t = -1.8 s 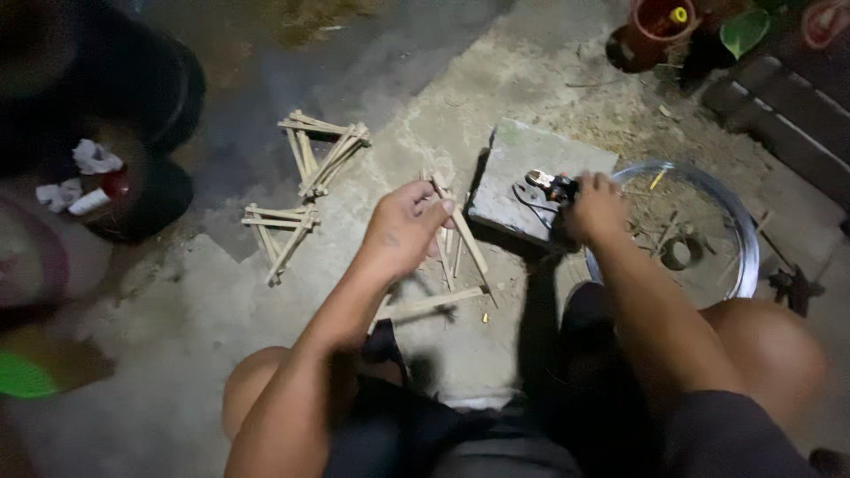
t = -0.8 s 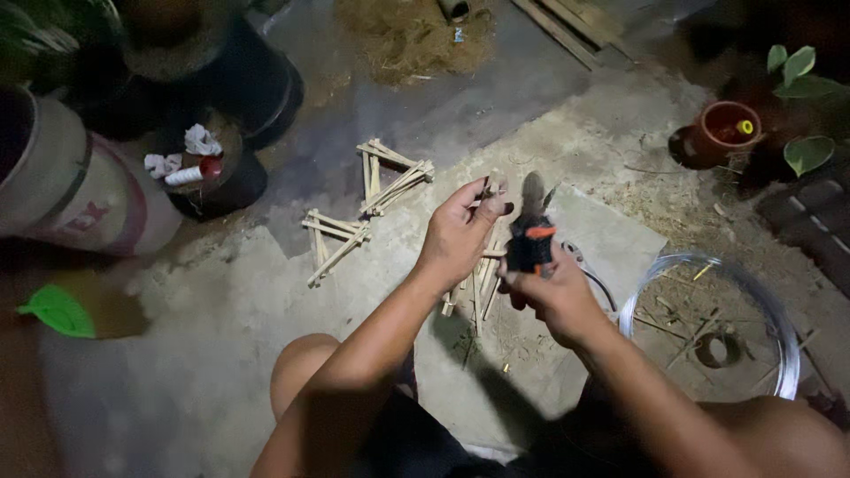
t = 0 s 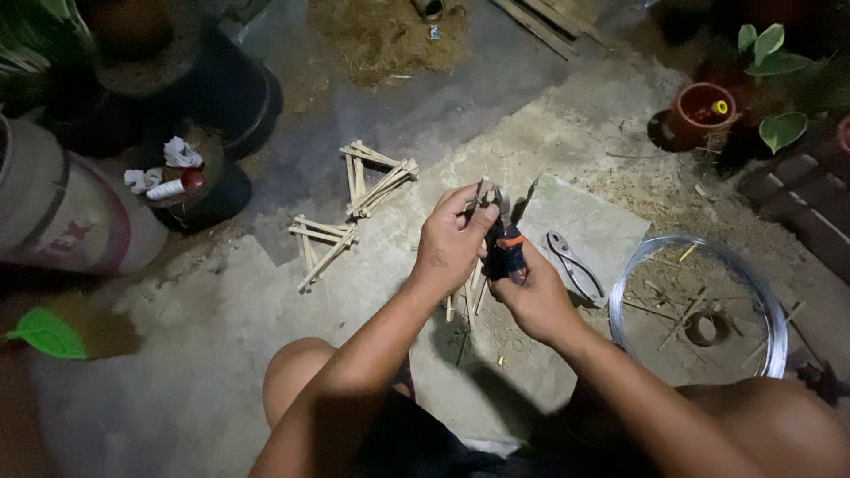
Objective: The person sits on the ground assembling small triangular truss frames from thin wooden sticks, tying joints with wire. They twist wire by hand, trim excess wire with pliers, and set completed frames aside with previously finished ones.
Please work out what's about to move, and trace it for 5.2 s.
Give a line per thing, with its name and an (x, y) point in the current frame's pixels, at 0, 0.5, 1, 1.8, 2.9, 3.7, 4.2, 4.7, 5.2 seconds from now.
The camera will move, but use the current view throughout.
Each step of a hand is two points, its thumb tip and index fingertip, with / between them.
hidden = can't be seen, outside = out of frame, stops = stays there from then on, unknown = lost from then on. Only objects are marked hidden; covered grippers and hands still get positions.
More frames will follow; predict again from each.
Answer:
triangular wooden stick frame: (475, 232) (475, 237) (474, 236) (469, 236) (461, 242) (453, 275) (455, 285) (453, 286) (456, 299)
orange and black wire cutters: (503, 239) (505, 237) (501, 242) (503, 238) (506, 233) (517, 244) (524, 237) (526, 247) (533, 241)
left hand: (493, 208)/(491, 187) (492, 210)/(490, 191) (484, 216)/(480, 194) (482, 207)/(480, 188) (470, 200)/(475, 189) (466, 214)/(468, 216) (476, 229)/(473, 220) (481, 236)/(474, 230) (488, 241)/(484, 233)
right hand: (496, 284)/(491, 256) (496, 285)/(487, 257) (491, 280)/(493, 268) (497, 281)/(489, 252) (503, 279)/(488, 244) (509, 287)/(492, 264) (516, 274)/(521, 251) (535, 283)/(516, 249) (533, 265)/(546, 219)

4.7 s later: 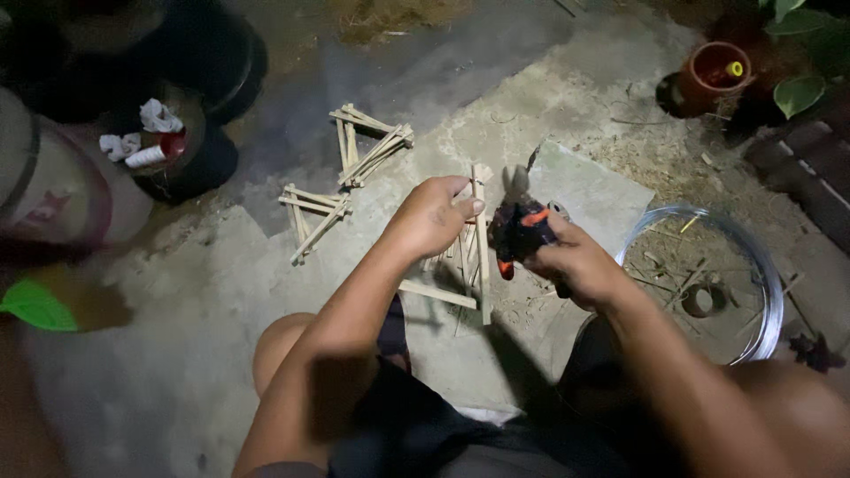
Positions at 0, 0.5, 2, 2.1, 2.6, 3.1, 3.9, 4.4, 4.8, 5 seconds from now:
triangular wooden stick frame: (449, 259) (452, 272) (450, 285) (450, 284) (451, 282) (446, 286) (445, 258) (431, 225) (461, 234) (460, 239)
orange and black wire cutters: (525, 219) (532, 213) (540, 215) (559, 225) (526, 223) (538, 219) (614, 180) (611, 237) (609, 231) (609, 231)
left hand: (479, 208)/(471, 201) (486, 212)/(482, 204) (483, 231)/(481, 225) (484, 229)/(479, 224) (479, 231)/(475, 226) (481, 232)/(485, 221) (456, 204)/(454, 192) (424, 153)/(426, 182) (469, 180)/(462, 183) (467, 189)/(458, 168)
right hand: (533, 256)/(514, 220) (532, 237)/(547, 190) (536, 242)/(560, 183) (538, 248)/(563, 186) (533, 249)/(546, 190) (535, 246)/(553, 183) (588, 193)/(611, 184) (554, 195)/(573, 181) (485, 223)/(474, 223) (520, 202)/(513, 192)

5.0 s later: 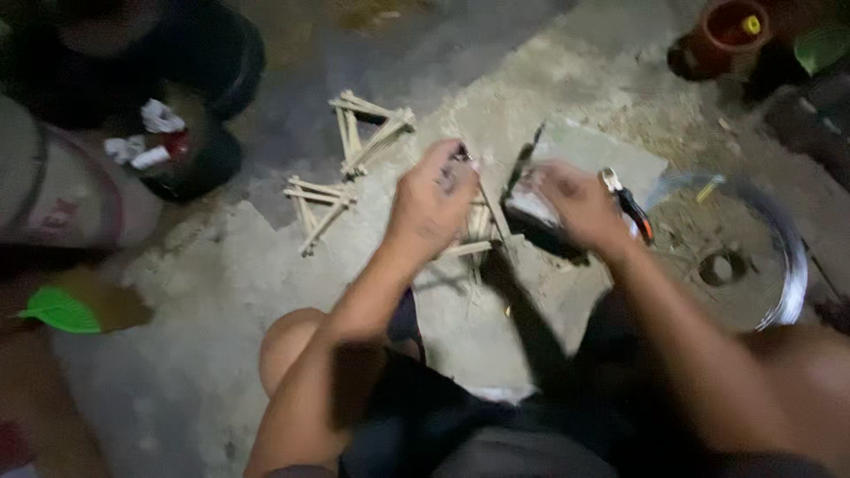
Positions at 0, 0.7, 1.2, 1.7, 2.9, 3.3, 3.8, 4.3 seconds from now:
triangular wooden stick frame: (467, 219) (447, 246) (453, 269) (459, 269) (443, 243) (430, 241) (434, 243) (435, 249)
gray metal pliers: (580, 208) (580, 208) (580, 204) (572, 212) (528, 171) (505, 199) stops
left hand: (473, 167)/(462, 146) (477, 196)/(473, 178) (490, 201)/(482, 208) (487, 195)/(473, 213) (475, 179)/(464, 190) (465, 183)/(454, 186) (477, 192)/(469, 191) (479, 193)/(469, 194)
right hand: (527, 177)/(520, 168) (574, 217)/(590, 215) (576, 188)/(593, 201) (538, 222)/(566, 223) (527, 214)/(515, 159) (514, 236)/(500, 167) (508, 246)/(484, 192) (514, 234)/(494, 179)

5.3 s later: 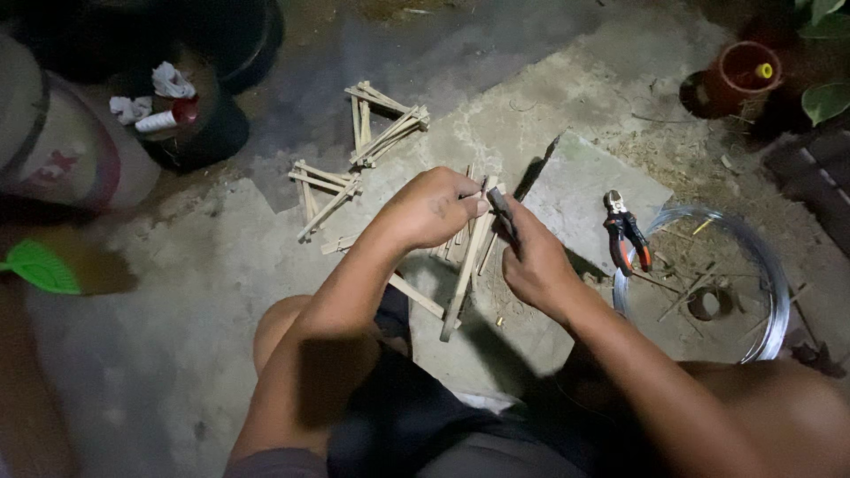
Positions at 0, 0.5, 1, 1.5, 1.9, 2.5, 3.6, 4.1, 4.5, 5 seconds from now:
triangular wooden stick frame: (436, 259) (439, 257) (439, 254) (440, 254) (450, 197) (450, 181) (428, 190) (520, 323) (531, 364) (531, 370)
gray metal pliers: (505, 218) (506, 217) (507, 214) (505, 216) (586, 215) hidden hidden (572, 230) stops
left hand: (486, 206)/(479, 206) (485, 209)/(473, 212) (487, 199)/(477, 201) (479, 203)/(470, 201) (419, 113)/(423, 138) (399, 109)/(405, 133) (501, 186)/(508, 188) (569, 375)/(577, 372) (577, 405)/(570, 413) (584, 409)/(575, 417)
right hand: (516, 245)/(497, 193) (513, 245)/(501, 198) (519, 249)/(504, 192) (519, 242)/(504, 186) (571, 214)/(600, 190) (569, 147)/(547, 142) (584, 154)/(563, 161) unknown

